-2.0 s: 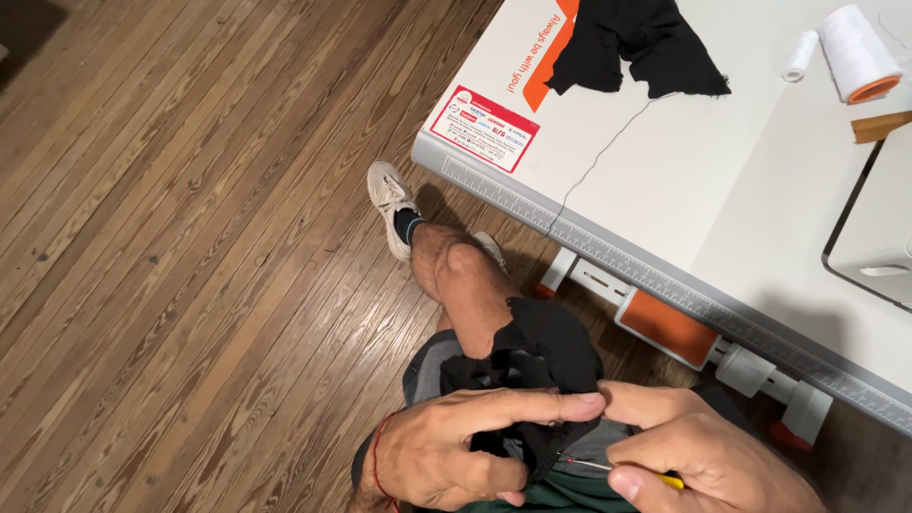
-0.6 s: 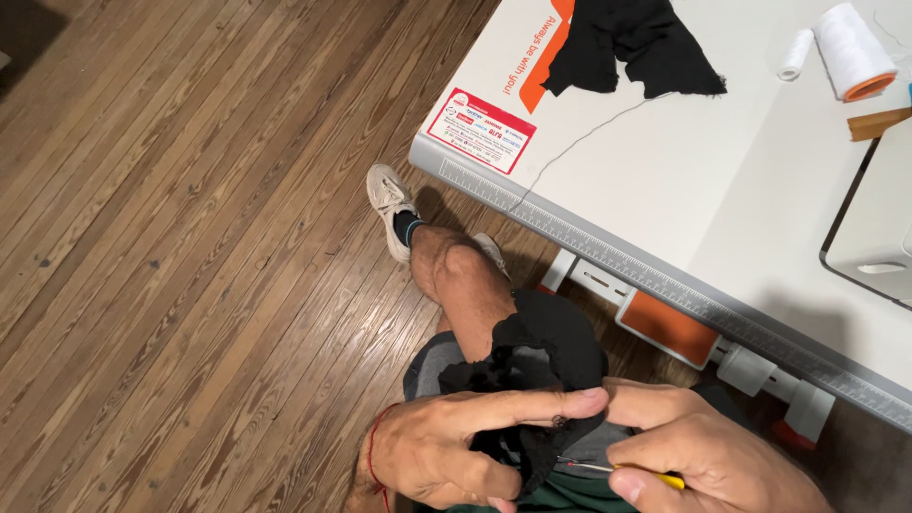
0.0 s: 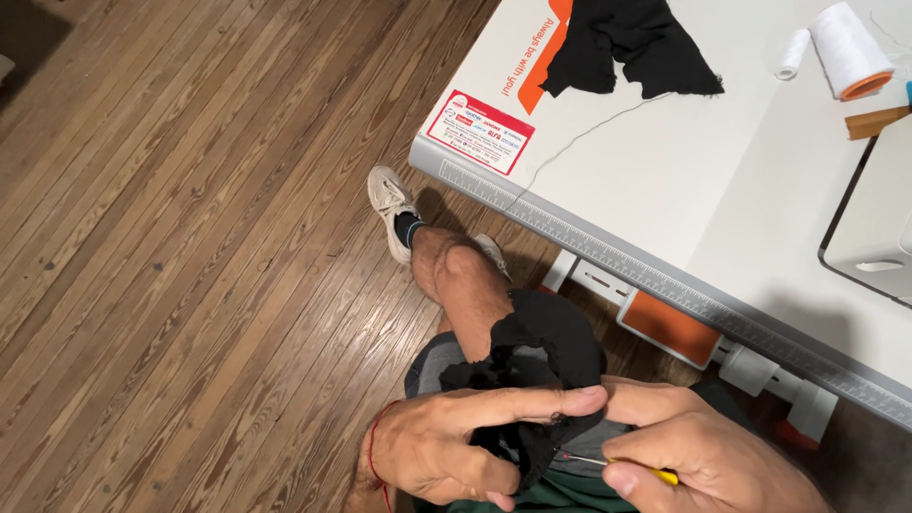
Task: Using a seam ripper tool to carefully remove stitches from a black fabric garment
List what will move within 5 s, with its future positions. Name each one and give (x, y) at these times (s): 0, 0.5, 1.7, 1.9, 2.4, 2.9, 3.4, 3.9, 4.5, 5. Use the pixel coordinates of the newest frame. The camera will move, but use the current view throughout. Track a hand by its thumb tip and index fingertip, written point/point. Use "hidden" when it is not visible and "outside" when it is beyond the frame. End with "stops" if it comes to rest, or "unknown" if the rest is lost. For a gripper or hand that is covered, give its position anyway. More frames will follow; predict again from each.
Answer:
black fabric garment piece: (542, 363) (550, 357) (541, 384) (543, 378) (539, 388) (514, 369) (507, 371) (506, 365) (527, 379) (527, 391)
yellow-handled seam ripper: (631, 467) (598, 458) (628, 344) (646, 337) (636, 327) (584, 447) (581, 448) (577, 436) (621, 367) (723, 253)
small tangle of black thread: hidden hidden hidden hidden hidden hidden hidden hidden (600, 356) (739, 201)
left hand: (507, 501)/(501, 485) (529, 502)/(572, 435) (556, 437)/(546, 386) (545, 417)/(547, 394) (541, 417)/(540, 406) (531, 413)/(524, 403) (538, 419)/(528, 409) (546, 424)/(541, 410) (533, 417)/(538, 406) (515, 427)/(516, 426)
right hand: (603, 465)/(664, 493) (593, 473)/(585, 477) (554, 408)/(605, 375) (567, 410)/(646, 371) (568, 398)/(632, 364) (588, 454)/(579, 448) (588, 450)/(582, 464) (592, 443)/(581, 477) (610, 384)/(560, 372) (732, 223)/(695, 280)

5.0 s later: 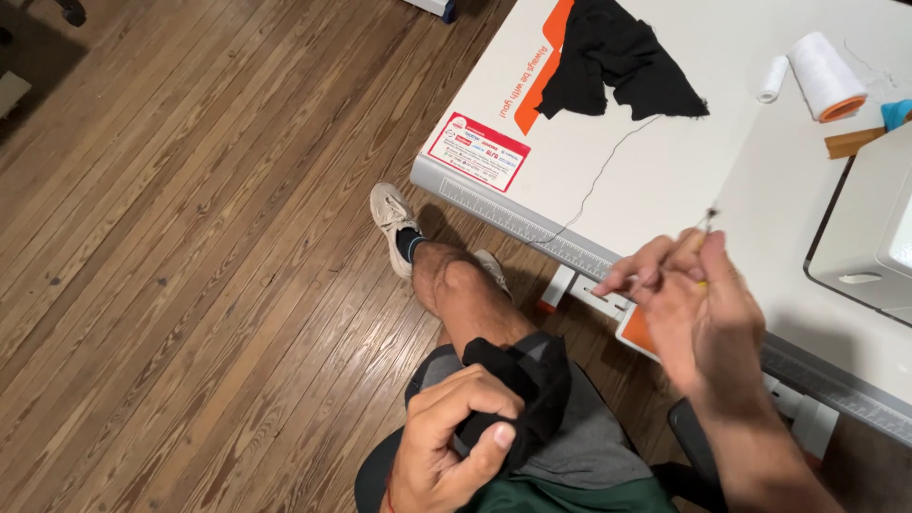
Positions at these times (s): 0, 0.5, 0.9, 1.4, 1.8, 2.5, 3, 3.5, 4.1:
black fabric garment piece: (520, 392) (500, 394) (519, 399) (570, 375) (560, 384) (534, 393) (544, 398) (526, 375) (536, 362)
yellow-handled seam ripper: (704, 264) (767, 283) (713, 247) (664, 215) (635, 196) (596, 341) (625, 347) (627, 375) (630, 414)
small tangle of black thread: (711, 214) (687, 207) (681, 287) (605, 122) stops
left hand: (509, 424)/(510, 426) (489, 425)/(494, 427) (541, 396)/(541, 389) (601, 383)/(599, 381) (577, 387)/(574, 384) (533, 382)/(531, 368) (531, 401)/(529, 398) (508, 403)/(516, 395) (509, 407)/(518, 400)
right hand: (712, 236)/(679, 289) (684, 322)/(716, 297) (698, 307)/(682, 314) (719, 75)/(777, 131) (617, 168)/(616, 183) (547, 391)/(603, 340) (573, 383)/(642, 353) (625, 385)/(582, 370) (630, 425)/(618, 444)

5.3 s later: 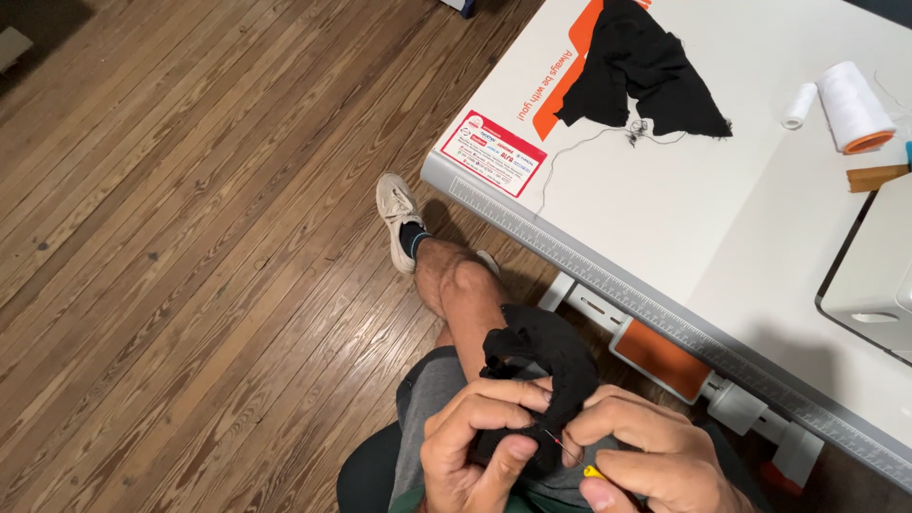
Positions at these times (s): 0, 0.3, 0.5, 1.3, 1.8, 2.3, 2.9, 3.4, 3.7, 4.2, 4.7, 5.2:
black fabric garment piece: (544, 373) (545, 372) (547, 372) (554, 395) (540, 390) (551, 388) (537, 376) (538, 374) (541, 371) (538, 368) stops
yellow-handled seam ripper: (590, 470) (586, 464) (582, 457) (751, 332) (692, 378) (661, 332) (598, 464) (591, 457) (585, 450) (598, 454) (594, 448) (586, 441)
left hand: (526, 430)/(532, 426) (527, 429)/(534, 426) (534, 434)/(540, 429) (530, 420)/(544, 414) (581, 441)/(562, 413) (564, 442)/(551, 430) (539, 432)/(524, 424) (544, 434)/(527, 424) (557, 444)/(544, 434) (522, 423)/(510, 417) (528, 423)/(514, 420) (510, 408)/(501, 408)
right hand: (583, 473)/(628, 489) (578, 466)/(619, 485) (577, 467)/(598, 478) (682, 389)/(707, 373) (578, 419)/(678, 402) (573, 404)/(652, 373) (599, 470)/(611, 464) (587, 463)/(607, 456) (581, 459)/(590, 445) (596, 455)/(597, 457) (589, 457)/(597, 453) (584, 454)/(588, 448)

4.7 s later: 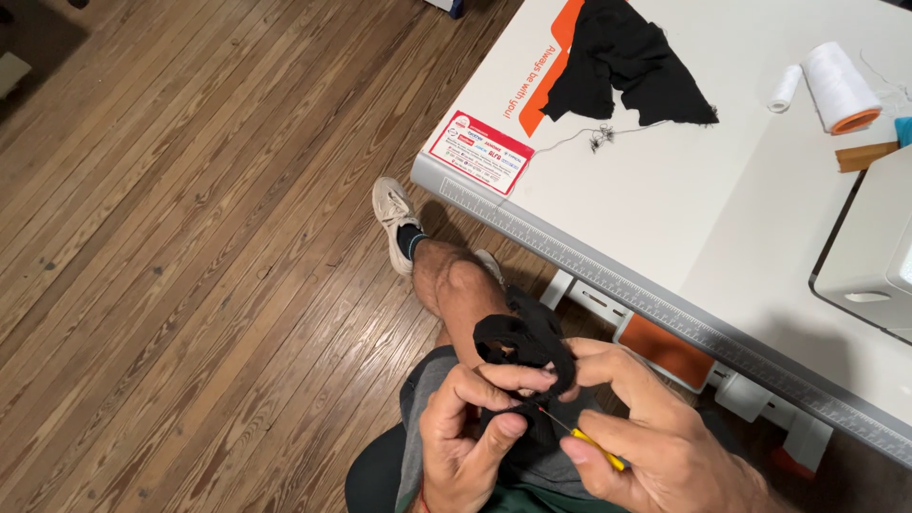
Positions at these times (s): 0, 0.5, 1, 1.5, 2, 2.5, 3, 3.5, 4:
black fabric garment piece: (524, 362) (520, 360) (522, 361) (528, 364) (528, 360) (531, 357) (531, 357) (538, 354) (548, 365)
yellow-handled seam ripper: (581, 436) (574, 430) (573, 426) (588, 431) (581, 426) (588, 420) (581, 425) (575, 405) (700, 349)
left hand: (516, 414)/(504, 413) (498, 401)/(492, 401) (515, 412)/(504, 412) (501, 408)/(493, 412) (504, 401)/(495, 409) (495, 400)/(492, 409) (491, 399)/(489, 405) (531, 433)/(516, 436) (493, 386)/(488, 396)
right hand: (575, 445)/(586, 441) (571, 442)/(578, 437) (566, 439)/(574, 422) (590, 446)/(588, 435) (572, 437)/(590, 429) (587, 434)/(587, 425) (571, 430)/(589, 430) (576, 424)/(558, 392) (632, 377)/(646, 349)

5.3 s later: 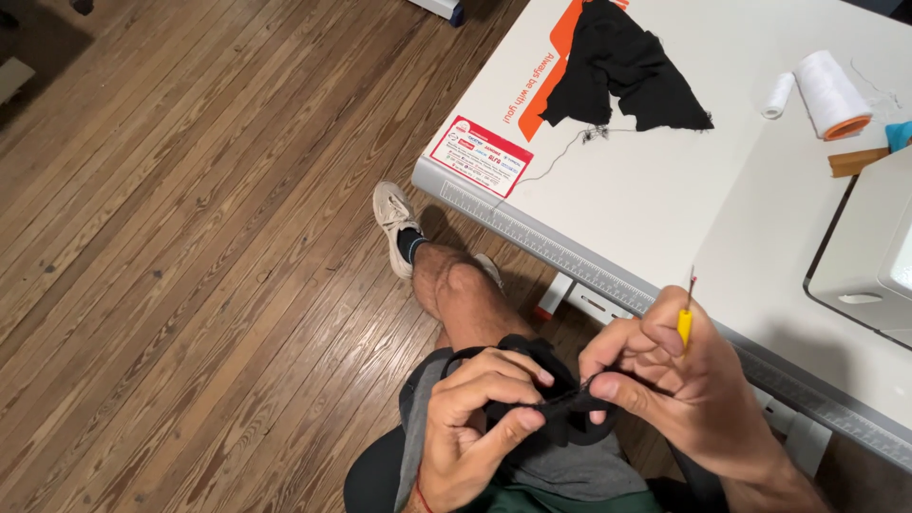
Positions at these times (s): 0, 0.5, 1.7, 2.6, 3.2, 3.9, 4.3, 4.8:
black fabric garment piece: (547, 396) (538, 398) (518, 371) (520, 364) (521, 356) (523, 389) stops
yellow-handled seam ripper: (684, 322) (660, 331) (580, 434) (574, 440) (571, 417) (647, 350) (663, 301) (693, 260)
left hand: (540, 409)/(540, 405) (566, 417)/(556, 399) (532, 408)/(522, 398) (537, 417)/(536, 409) (548, 424)/(558, 417) (524, 409)/(533, 399) (547, 399)/(509, 417) (506, 408)/(458, 423)
right hand: (594, 381)/(664, 353) (581, 378)/(644, 355) (582, 447)/(596, 464) (584, 453)/(592, 477) (581, 428)/(591, 448) (559, 405)/(629, 380) (575, 359)/(638, 342) (614, 307)/(670, 304)

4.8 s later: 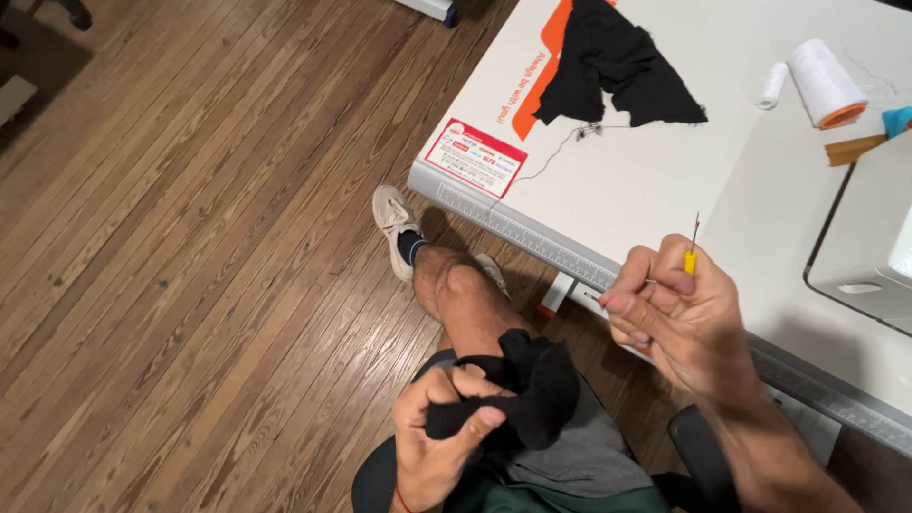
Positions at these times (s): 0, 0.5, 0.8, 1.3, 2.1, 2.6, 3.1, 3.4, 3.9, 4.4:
black fabric garment piece: (520, 395) (514, 400) (527, 392) (481, 393) (453, 393) (443, 402) (463, 401) (473, 379) (477, 405) (476, 415)
yellow-handled seam ripper: (690, 258) (627, 334) (668, 275) (677, 156) (687, 19) (725, 3) (518, 319) (599, 298) (516, 343) (562, 334)
left hand: (505, 408)/(457, 424) (498, 387)/(466, 410) (490, 390)/(459, 408) (422, 377)/(400, 396) (418, 393)/(388, 411) (436, 394)/(404, 414) (416, 381)/(400, 401) (416, 378)/(392, 399) (440, 399)/(452, 393) (483, 416)/(482, 402)
right hand: (612, 306)/(667, 302) (545, 405)/(589, 367) (603, 345)/(663, 323) (903, 103)/(895, 119) (654, 69)/(694, 50) (659, 58)/(706, 46) (493, 426)/(515, 348) (527, 374)/(562, 328) (460, 424)/(484, 366) (501, 403)/(545, 373)

